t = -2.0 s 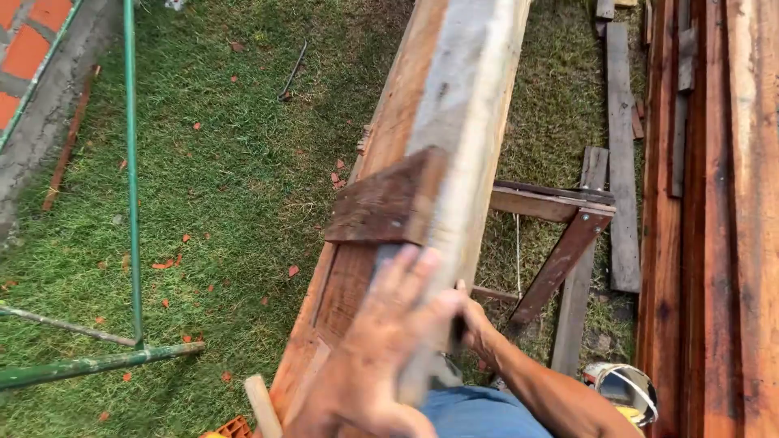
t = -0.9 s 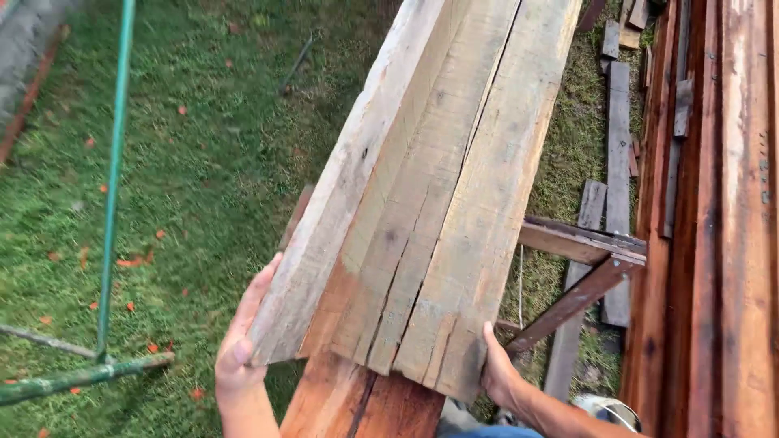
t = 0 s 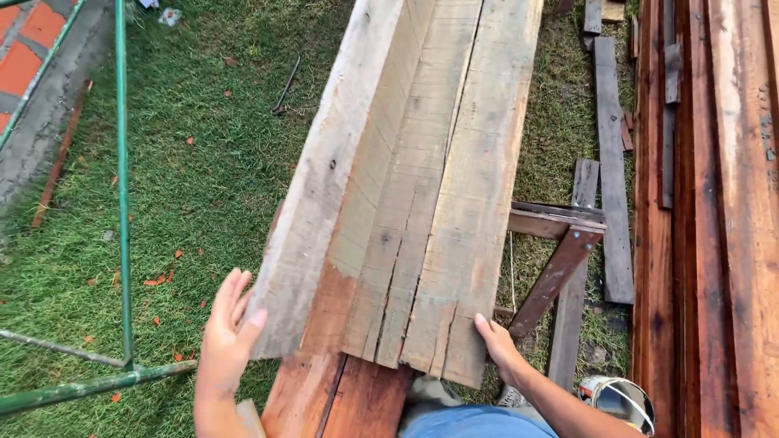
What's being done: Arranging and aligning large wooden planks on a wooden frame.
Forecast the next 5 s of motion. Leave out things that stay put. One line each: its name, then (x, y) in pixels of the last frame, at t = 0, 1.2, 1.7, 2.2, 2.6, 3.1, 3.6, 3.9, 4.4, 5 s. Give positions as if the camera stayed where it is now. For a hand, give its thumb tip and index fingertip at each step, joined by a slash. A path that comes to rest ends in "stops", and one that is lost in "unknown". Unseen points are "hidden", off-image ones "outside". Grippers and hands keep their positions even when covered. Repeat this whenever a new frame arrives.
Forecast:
long weathered wooden plank formwork: (405, 176) (419, 197) (419, 201) (418, 198) (421, 192) (421, 177) (418, 193) (418, 191) (413, 198) (413, 200)
left hand: (263, 312)/(236, 271) (288, 310)/(248, 269) (291, 303)/(246, 265) (295, 315)/(249, 267) (295, 292)/(248, 248) (293, 286)/(252, 242) (295, 287)/(255, 246) (295, 286)/(255, 246) (293, 290)/(254, 246) (292, 293)/(254, 250)
right hand: (477, 316)/(468, 323) (528, 335)/(528, 327) unknown

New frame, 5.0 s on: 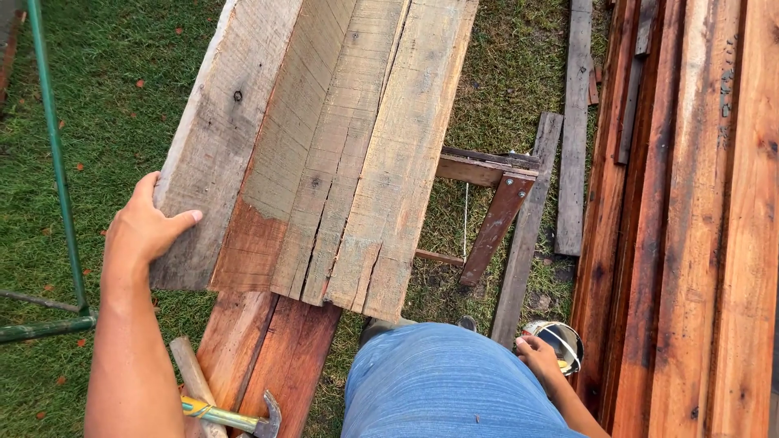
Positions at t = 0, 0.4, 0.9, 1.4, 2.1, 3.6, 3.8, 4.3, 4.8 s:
long weathered wooden plank formwork: (330, 128) (332, 130) (334, 132) (334, 129) (334, 121) (318, 195) (367, 230) (369, 256) (359, 201)
right hand: (517, 339)/(515, 342) (517, 343)/(515, 344) (515, 341)/(514, 343) (514, 343)/(512, 346) (513, 339)/(512, 341) (417, 283)/(417, 275) (414, 277)/(418, 275) (417, 279)/(430, 281) (420, 291)/(426, 285)

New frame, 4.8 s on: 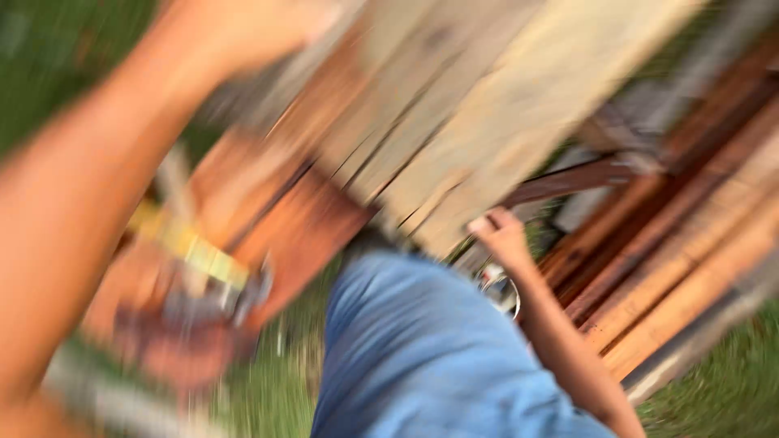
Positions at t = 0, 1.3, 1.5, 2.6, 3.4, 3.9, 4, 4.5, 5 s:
long weathered wooden plank formwork: (469, 79) outside outside outside outside outside outside outside outside
right hand: (479, 221)/(486, 217) (476, 212)/(477, 207) (477, 212)/(477, 208) (471, 207)/(474, 200) (474, 209)/(477, 203) (480, 212)/(480, 210) (482, 214)/(481, 214) (481, 214)/(479, 212) (471, 213)/(473, 207)

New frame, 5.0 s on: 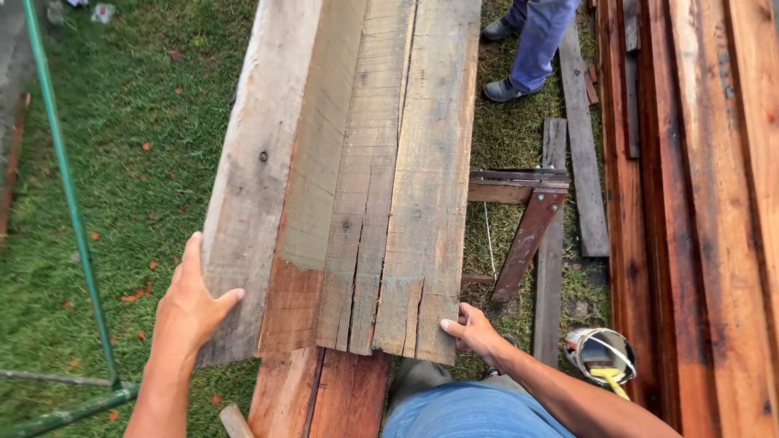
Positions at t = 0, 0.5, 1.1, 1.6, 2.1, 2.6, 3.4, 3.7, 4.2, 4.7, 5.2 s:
long weathered wooden plank formwork: (353, 167) (363, 155) (362, 152) (362, 158) (363, 159) (358, 168) (351, 193) (351, 195) stops

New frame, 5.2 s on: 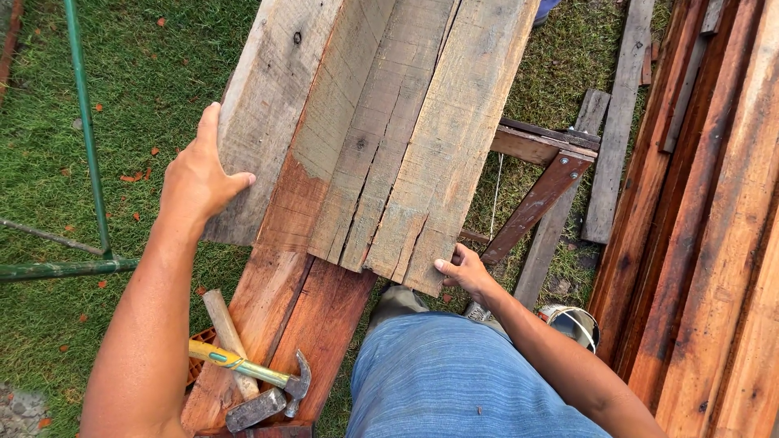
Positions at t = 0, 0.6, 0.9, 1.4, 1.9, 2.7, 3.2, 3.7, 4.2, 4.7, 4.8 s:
long weathered wooden plank formwork: (380, 106) (379, 106) (379, 107) (379, 107) (378, 105) (384, 96) (380, 100) (377, 100) (380, 92) (435, 179) (414, 194)
right hand: (432, 262)/(439, 251) (432, 262)/(439, 250) (432, 262)/(439, 250) (433, 264)/(439, 252) (432, 264)/(439, 252) (432, 264)/(440, 253) (432, 263)/(439, 252) (433, 267)/(436, 249) (432, 267)/(435, 250) (472, 229)/(479, 223) (455, 245)/(464, 240)

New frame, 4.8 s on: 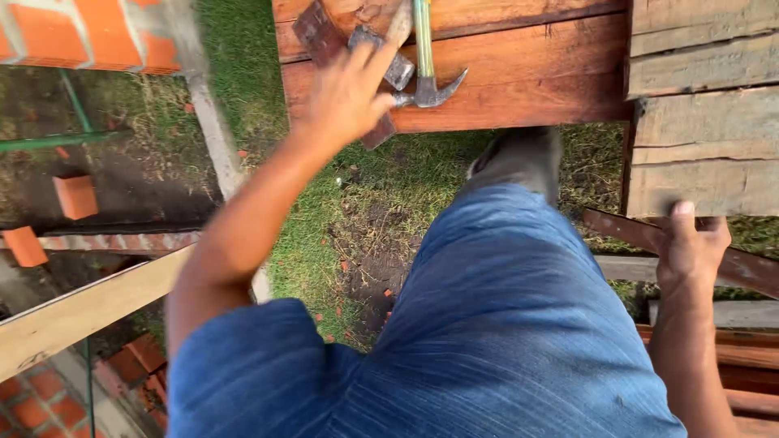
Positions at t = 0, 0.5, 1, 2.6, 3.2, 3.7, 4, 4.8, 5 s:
long weathered wooden plank formwork: (706, 97) (758, 82) (758, 82) (735, 69) outside outside outside outside outside
yellow-handled claw hammer: (424, 49) (405, 39) (528, 78) hidden (568, 345) (568, 345) hidden hidden hidden
left hand: (404, 77)/(391, 36) (412, 11)/outside (592, 79)/(577, 69) outside outside outside outside unknown
right hand: (687, 200)/(693, 206) (624, 215)/(623, 218) (515, 138)/(578, 73) (702, 206)/outside (712, 190)/outside (697, 178)/outside (693, 182)/outside (693, 177)/outside (690, 178)/outside

